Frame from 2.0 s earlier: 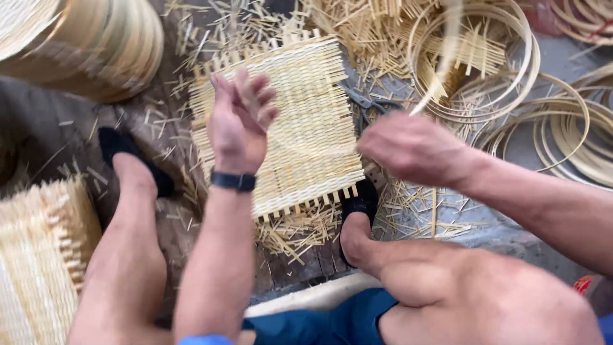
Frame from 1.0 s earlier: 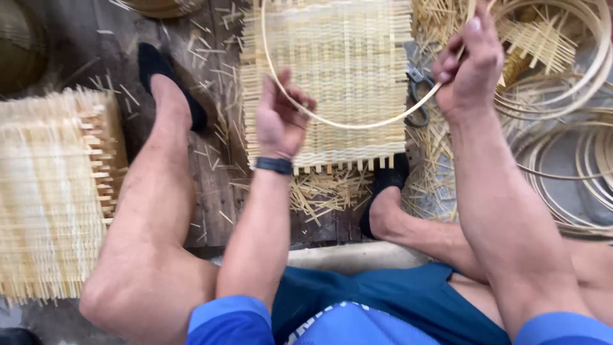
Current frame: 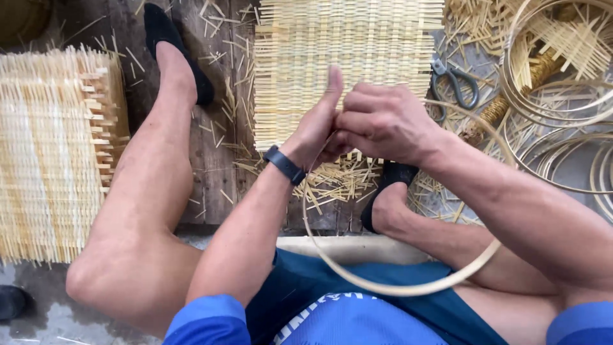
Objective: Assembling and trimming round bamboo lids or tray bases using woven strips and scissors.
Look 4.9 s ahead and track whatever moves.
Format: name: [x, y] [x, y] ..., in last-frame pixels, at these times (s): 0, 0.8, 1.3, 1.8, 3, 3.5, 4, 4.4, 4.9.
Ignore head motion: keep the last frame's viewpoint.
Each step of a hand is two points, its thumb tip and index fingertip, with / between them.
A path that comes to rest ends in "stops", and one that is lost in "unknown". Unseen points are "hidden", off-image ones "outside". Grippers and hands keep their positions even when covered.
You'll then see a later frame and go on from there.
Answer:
thin bamboo hoop: [409, 196] [378, 60] [344, 51] [333, 79] [337, 84] [332, 84] [337, 86] [341, 87] [340, 98]
woven bamboo mat: [345, 67] [345, 67] [345, 67] [345, 67] [345, 67] [332, 74] [340, 75] [340, 66] [341, 80]
left hand: [319, 72]/[332, 131] [246, 34]/[269, 54] [243, 47]/[260, 41] [269, 83]/[262, 78] [272, 93]/[266, 90] [274, 74]/[262, 68] unknown
right hand: [339, 138]/[341, 125] [508, 6]/[472, 26] [442, 48]/[440, 38] [398, 79]/[406, 68] [402, 86]/[409, 81] [360, 94]/[384, 65] [308, 154]/[311, 112] [331, 95]/[329, 76] [360, 25]/[363, 31]

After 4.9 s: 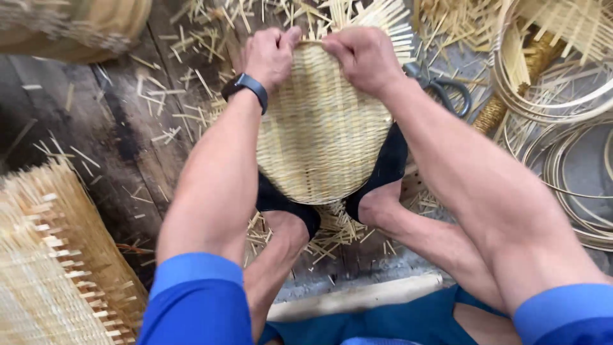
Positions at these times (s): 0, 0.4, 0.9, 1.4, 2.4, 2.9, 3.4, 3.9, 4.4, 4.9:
thin bamboo hoop: [322, 123] [321, 120] [316, 124] [310, 119] [312, 95] [319, 66] [334, 109] hidden hidden hidden
woven bamboo mat: [322, 120] [321, 119] [317, 125] [309, 118] [312, 95] [319, 59] [334, 109] [314, 97] [313, 111] [317, 118]
dark round wooden mold: hidden hidden hidden hidden hidden hidden [335, 105] [316, 103] [316, 112] [320, 123]
large grey metal scissors: [433, 88] [433, 88] [433, 88] [433, 88] [433, 88] [433, 88] [433, 88] [411, 90] [426, 114] [414, 105]
left hand: [298, 25]/[287, 45] [292, 30]/[282, 55] [295, 22]/[279, 45] [229, 70]/[235, 82] [225, 124]/[211, 122] [182, 99]/[208, 88] [255, 85]/[237, 90] [352, 98]/[292, 73] [348, 130]/[283, 66] [352, 124]/[290, 78]
right hand: [330, 44]/[336, 48] [344, 44]/[341, 58] [357, 38]/[357, 56] [239, 56]/[281, 64] [461, 163]/[458, 147] [439, 61]/[426, 68] [424, 91]/[417, 100] [415, 117]/[426, 98] [415, 130]/[429, 127] [411, 124]/[421, 105]

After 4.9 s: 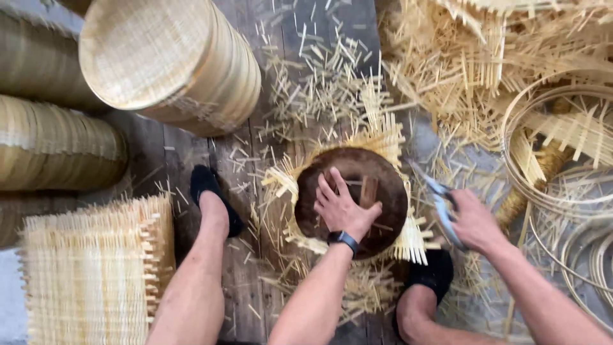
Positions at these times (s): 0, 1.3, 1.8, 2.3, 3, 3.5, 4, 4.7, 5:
thin bamboo hoop: hidden [349, 205] [348, 210] [348, 215] [343, 211] [344, 215] [340, 213] stops
woven bamboo mat: [351, 198] [349, 205] [348, 210] [348, 215] [343, 211] [344, 215] [340, 213] stops
dark round wooden mold: [351, 202] [349, 204] [348, 211] [348, 215] [344, 211] [345, 214] [341, 212] stops
large grey metal scissors: [441, 199] [425, 192] [429, 198] [417, 192] [399, 176] [405, 181] [399, 179] stops
left hand: [378, 207]/[332, 169] [370, 220]/[340, 169] [365, 235]/[351, 176] [361, 239]/[356, 178] [354, 246]/[359, 182] [366, 208]/[359, 190] [375, 222]/[366, 207] [369, 216]/[327, 185] [364, 227]/[338, 183]
right hand: [437, 215]/[451, 200] [434, 204]/[451, 201] [435, 199]/[444, 186] [428, 207]/[437, 189] [423, 181]/[426, 177] [425, 183]/[431, 182] [422, 186]/[430, 185] [406, 187]/[413, 175] [410, 184]/[426, 186]

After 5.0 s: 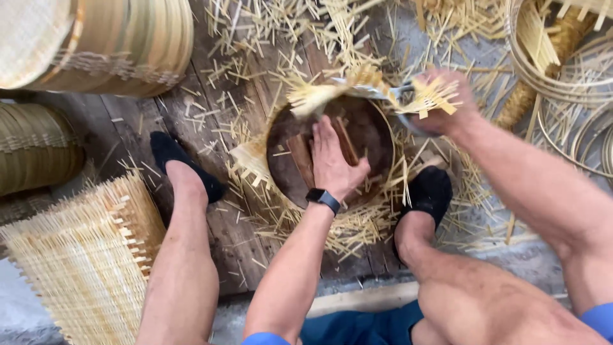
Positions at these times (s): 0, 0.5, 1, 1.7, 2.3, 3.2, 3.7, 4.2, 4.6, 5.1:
thin bamboo hoop: [329, 153] [331, 149] [328, 146] [326, 147] [331, 156] [326, 159] [324, 157] [327, 164] [333, 171] [335, 171]
woven bamboo mat: [329, 153] [331, 149] [328, 146] [326, 147] [331, 156] [326, 159] [324, 157] [327, 164] [333, 171] [335, 171]
dark round wooden mold: [329, 153] [333, 149] [330, 146] [327, 146] [333, 155] [326, 158] [324, 155] [327, 163] [334, 173] [335, 172]
large grey metal scissors: [395, 98] [384, 90] [389, 89] [388, 89] [381, 99] [374, 98] [372, 95] [452, 76] stops
left hand: [363, 160]/[323, 117] [357, 175]/[343, 119] [345, 173]/[352, 124] [342, 142]/[324, 120] [362, 155]/[348, 138] [365, 168]/[350, 166] [361, 179]/[346, 177] [335, 102]/[327, 92] [354, 108]/[343, 104] [280, 135]/[274, 139]
right hand: [410, 99]/[430, 97] [404, 94]/[416, 84] [405, 100]/[417, 93] [409, 94]/[424, 85] [397, 102]/[420, 92] [398, 100]/[406, 92] [392, 96]/[404, 91] [414, 115]/[418, 106] [384, 141]/[389, 140] [411, 195]/[418, 173]

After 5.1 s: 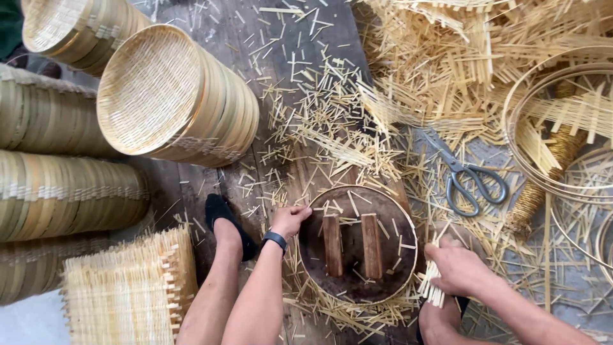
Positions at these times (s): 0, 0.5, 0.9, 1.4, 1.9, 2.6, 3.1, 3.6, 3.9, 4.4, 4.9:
thin bamboo hoop: [357, 245] [358, 246] [358, 230] [358, 208] [347, 198] [361, 185] [281, 196] [329, 205] [336, 199] [357, 173] [102, 72]
woven bamboo mat: [357, 245] [358, 246] [358, 230] [358, 208] [347, 198] [359, 177] [281, 196] [329, 205] [336, 199] [357, 173] [102, 72]
dark round wooden mold: [357, 245] [358, 247] [358, 230] [359, 211] [348, 201] [368, 202] [385, 228] [351, 204] stops
left hand: [310, 207]/[304, 210] [304, 230]/[298, 234] [304, 239]/[303, 243] [346, 267]/[339, 265] [323, 247]/[317, 243] [324, 200]/[321, 182] [221, 198]/[233, 211] [262, 199]/[273, 204] [364, 195]/[338, 178] [345, 241]/[356, 227] [142, 130]/[154, 112]
right hand: [429, 275]/[436, 254] [426, 216]/[429, 201] [411, 215]/[415, 213] [415, 216]/[421, 217] [349, 205]/[360, 188] [356, 220]/[361, 203] [412, 246]/[403, 231] [414, 260]/[408, 251] [411, 263]/[409, 259] [416, 254]/[411, 248] [421, 252]/[416, 248]

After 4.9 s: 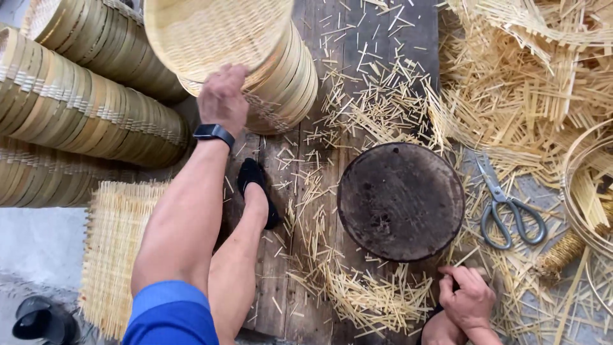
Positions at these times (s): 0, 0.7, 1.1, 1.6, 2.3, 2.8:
thin bamboo hoop: [218, 19] [229, 52] [229, 52] hidden hidden hidden
woven bamboo mat: [218, 19] [229, 52] [229, 52] hidden hidden hidden
woven bamboo mat: [120, 254] [120, 254] [120, 254] [138, 244] [272, 166] [410, 191]
left hand: [231, 83]/[247, 69] [236, 114]/[222, 81] [204, 270]/[161, 247] [187, 255]/[182, 241] [279, 253]/[290, 229] [369, 211]/[357, 190]
right hand: [448, 275]/[443, 270] [446, 274]/[441, 268] [446, 268]/[442, 263] [451, 265]/[446, 262] [468, 259]/[458, 253] [462, 216]/[462, 207]

